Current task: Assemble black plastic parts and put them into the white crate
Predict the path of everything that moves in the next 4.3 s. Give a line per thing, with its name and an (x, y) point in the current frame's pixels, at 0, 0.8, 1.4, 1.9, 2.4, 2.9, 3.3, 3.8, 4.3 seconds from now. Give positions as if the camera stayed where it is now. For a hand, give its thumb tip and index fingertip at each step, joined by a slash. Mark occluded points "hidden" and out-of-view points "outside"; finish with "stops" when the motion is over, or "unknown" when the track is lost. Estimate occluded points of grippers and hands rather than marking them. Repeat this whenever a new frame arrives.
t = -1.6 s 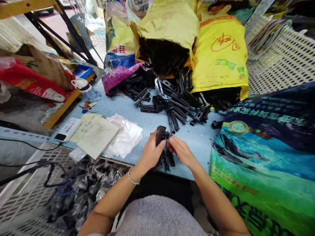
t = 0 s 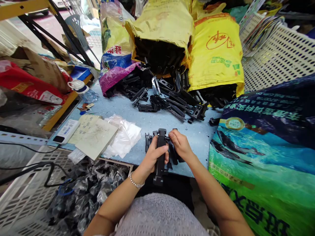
black plastic part: (160, 156) (150, 146) (152, 143) (148, 140) (140, 135) (139, 140) (142, 146) (143, 139) (134, 143)
clear plastic bag: hidden hidden hidden (130, 136) (129, 140) (132, 141) (136, 145) (142, 137) (134, 138)
left hand: (166, 145)/(164, 140) (147, 136)/(152, 138) (144, 140)/(138, 131) (131, 137)/(131, 140) (126, 140)/(126, 141) (135, 145)/(133, 143) (129, 145)/(135, 139) (137, 158)/(142, 146) (135, 160)/(136, 147)
right hand: (170, 135)/(168, 140) (178, 150)/(177, 145) (156, 149)/(153, 149) (151, 141)/(149, 141) (141, 140)/(139, 140) (143, 147)/(139, 145) (147, 151)/(146, 146) (146, 144)/(144, 148) (144, 149)/(136, 140)

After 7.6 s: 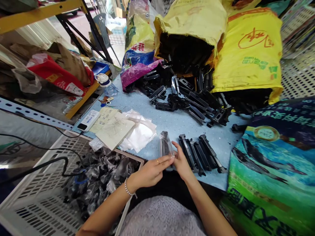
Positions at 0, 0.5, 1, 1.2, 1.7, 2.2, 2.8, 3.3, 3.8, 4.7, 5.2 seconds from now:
black plastic part: (166, 148) (128, 178) hidden hidden hidden hidden hidden hidden hidden hidden hidden
black plastic part: (188, 152) (187, 150) (169, 142) (165, 138) (153, 131) (155, 132) (161, 135) (162, 148) (166, 141) (155, 150) (129, 177)
clear plastic bag: (166, 144) (127, 175) hidden hidden hidden hidden hidden hidden hidden hidden hidden
clear plastic bag: hidden hidden (146, 130) (147, 131) (144, 133) (145, 133) (150, 135) (150, 138) (164, 139) (154, 148) (127, 175)
left hand: (161, 170)/(175, 159) (125, 187)/(132, 185) (147, 138)/(148, 138) (144, 133)/(143, 136) (143, 137)/(142, 136) (139, 141)/(145, 139) (141, 141)/(148, 132) (144, 141)/(150, 131) (164, 161)/(173, 151) (156, 154)/(159, 146) (132, 186)/(133, 186)
right hand: (169, 155)/(169, 145) (189, 161)/(191, 157) (174, 151)/(171, 150) (170, 148)/(167, 146) (156, 137)/(155, 138) (159, 139)/(157, 140) (165, 143)/(163, 142) (171, 154)/(169, 157) (170, 148)/(169, 150) (178, 147)/(178, 147) (170, 147)/(172, 142)

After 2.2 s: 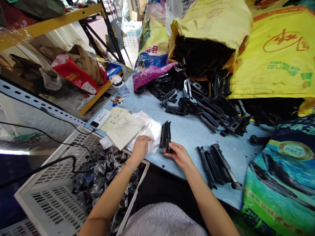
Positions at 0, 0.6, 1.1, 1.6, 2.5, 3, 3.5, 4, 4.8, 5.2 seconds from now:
black plastic part: (165, 136) (171, 141) (172, 155) (178, 148) (167, 158) (135, 179) hidden hidden hidden hidden
black plastic part: (209, 167) (209, 167) (209, 167) (209, 167) (209, 167) (209, 167) (218, 164) (206, 174) (160, 169) hidden
black plastic part: (223, 165) (223, 165) (223, 165) (223, 165) (223, 165) (223, 165) (223, 165) (223, 165) (223, 165) (215, 159)
clear plastic bag: (153, 136) (158, 139) (159, 141) (173, 144) (163, 153) (132, 176) hidden hidden hidden hidden
clear plastic bag: hidden hidden hidden hidden (177, 144) (172, 143) (181, 147) (180, 143) (154, 163) hidden
left hand: (147, 143)/(153, 142) (149, 144)/(156, 136) (152, 144)/(159, 135) (172, 168)/(183, 159) (164, 160)/(169, 152) (137, 188)/(138, 188) (170, 149)/(173, 151) (175, 151)/(184, 143) (160, 190)/(166, 182) unknown
right hand: (168, 144)/(166, 144) (174, 149)/(171, 147) (179, 161)/(177, 163) (179, 155)/(178, 156) (187, 154)/(187, 154) (179, 153)/(181, 147) (199, 160)/(199, 153) (203, 175)/(199, 166) (204, 171)/(199, 159) (220, 168)/(219, 165)

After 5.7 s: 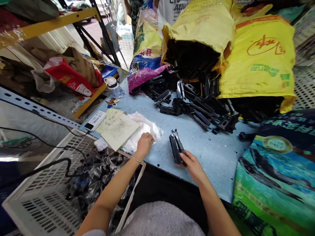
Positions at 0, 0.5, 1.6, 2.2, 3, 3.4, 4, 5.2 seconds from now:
black plastic part: (177, 147) (158, 136) (161, 141) (128, 181) hidden hidden hidden hidden
clear plastic bag: (153, 132) (150, 138) (162, 138) (126, 178) hidden hidden hidden hidden
stack of clear plastic bags: (142, 132) (142, 132) (142, 132) (142, 132) (136, 132) (140, 139) (141, 142) (144, 143)
scribbled notebook: (119, 130) (119, 130) (119, 130) (119, 130) (113, 121) (132, 123) stops
left hand: (154, 139)/(153, 141) (147, 138)/(147, 138) (159, 156)/(167, 148) (126, 196)/(127, 199) (109, 135)/(113, 122) (131, 142)/(137, 129) (132, 131)/(125, 123) (132, 136)/(133, 125)
right hand: (181, 153)/(176, 151) (160, 140)/(158, 140) (164, 155)/(161, 149) (167, 142)/(161, 137) (139, 141)/(140, 131) (146, 137)/(146, 132) (145, 129)/(145, 126) (152, 133)/(149, 131)

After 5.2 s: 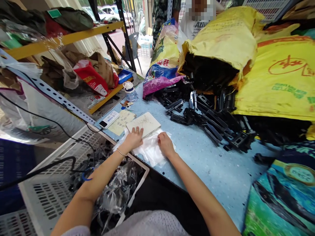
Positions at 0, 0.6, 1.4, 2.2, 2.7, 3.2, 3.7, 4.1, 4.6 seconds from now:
black plastic part: hidden (211, 133) (213, 132) (210, 162) (202, 158) (230, 186) stops
black plastic part: hidden hidden hidden (249, 140) (249, 140) (260, 148) (221, 168) (212, 161) (224, 169)
left hand: (141, 139)/(143, 128) (137, 134)/(140, 126) (176, 151)/(179, 143) (204, 169)/(200, 149) unknown
right hand: (161, 139)/(157, 137) (156, 136)/(154, 132) (209, 138)/(215, 129) (204, 162)/(203, 162) (189, 179)/(190, 182) (262, 157)/(255, 153) (217, 164)/(214, 161) (194, 176)/(193, 178) unknown

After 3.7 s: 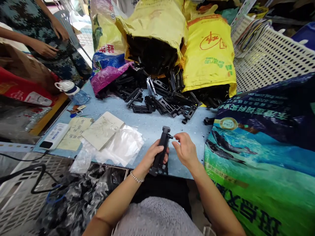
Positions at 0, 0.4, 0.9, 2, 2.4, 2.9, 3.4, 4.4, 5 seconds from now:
black plastic part: (160, 151) (155, 147) (158, 153) stops
black plastic part: (190, 113) (190, 113) hidden (164, 145) (172, 141) (162, 149) hidden hidden hidden
black plastic part: hidden hidden hidden (160, 124) (160, 124) (159, 124) (146, 137) (161, 145) (164, 143)
left hand: (165, 146)/(167, 144) (158, 141)/(161, 140) (158, 148)/(155, 141) (167, 147)/(160, 130) (158, 160)/(160, 156) (171, 132)/(170, 123) (146, 135)/(143, 128) (156, 165)/(157, 160) (161, 161)/(168, 164)
right hand: (174, 142)/(173, 140) (160, 159)/(161, 161) unknown

